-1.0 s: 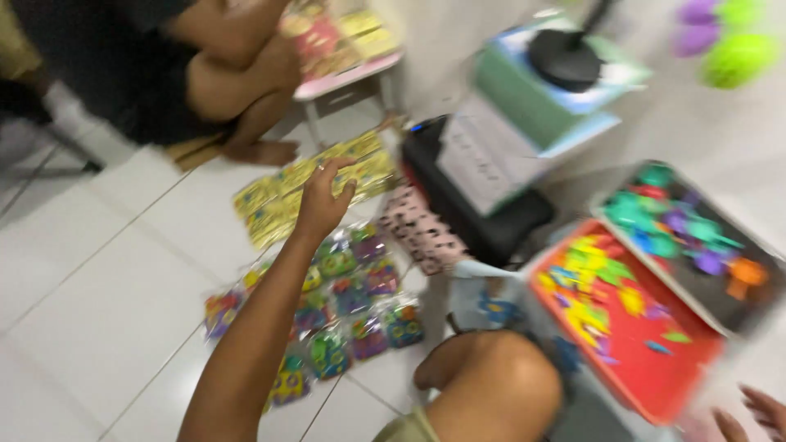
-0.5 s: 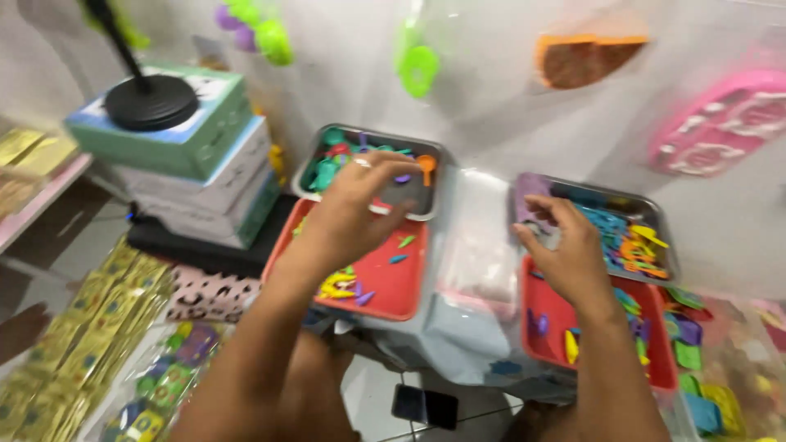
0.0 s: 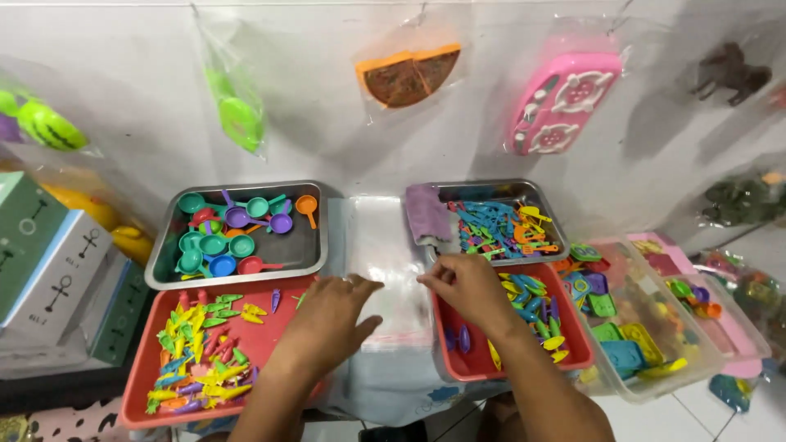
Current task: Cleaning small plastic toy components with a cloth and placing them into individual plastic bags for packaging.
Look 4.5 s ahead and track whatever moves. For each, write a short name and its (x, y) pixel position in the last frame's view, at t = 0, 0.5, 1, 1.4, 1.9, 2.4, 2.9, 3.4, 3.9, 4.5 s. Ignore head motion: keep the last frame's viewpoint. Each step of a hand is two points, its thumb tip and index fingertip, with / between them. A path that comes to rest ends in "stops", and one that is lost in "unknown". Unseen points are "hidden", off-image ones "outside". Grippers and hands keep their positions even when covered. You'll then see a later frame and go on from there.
purple cleaning cloth: (427, 212) (389, 212) (384, 300) (312, 275) (338, 256) (335, 270) (333, 257) (348, 255) (346, 254) (347, 246)
blue toy stove: (621, 357) (621, 357) (621, 357) (621, 357) (614, 319) (366, 272) (343, 248) (361, 241) (363, 242) (368, 247)
left hand: (375, 321)/(378, 285) (372, 296)/(358, 239) (364, 307)/(366, 287) (293, 287)/(291, 277) (313, 260)/(318, 231) (301, 269)/(352, 245) (333, 275)/(357, 290) (348, 283)/(376, 294) (344, 281)/(369, 294) (355, 285)/(369, 296)
right hand: (426, 281)/(433, 279) (403, 227)/(406, 220) (503, 280)/(501, 262) (603, 347)/(593, 329) (617, 320)/(619, 315) (384, 258)/(390, 237) (351, 286)/(360, 237) (364, 278)/(371, 231) (363, 283)/(372, 242) (368, 291)/(386, 218)

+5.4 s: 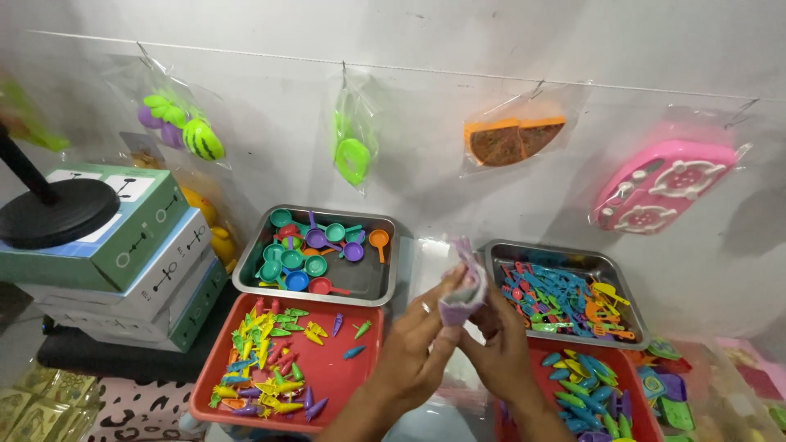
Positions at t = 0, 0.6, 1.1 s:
purple cleaning cloth: (464, 287) (449, 286) (471, 303)
blue toy stove: (471, 284) (472, 286) (512, 277)
left hand: (456, 331)/(472, 287) (442, 315)/(453, 325) (463, 340)/(479, 312)
right hand: (449, 332)/(466, 273) (446, 324)/(478, 254) (492, 309)/(513, 253)

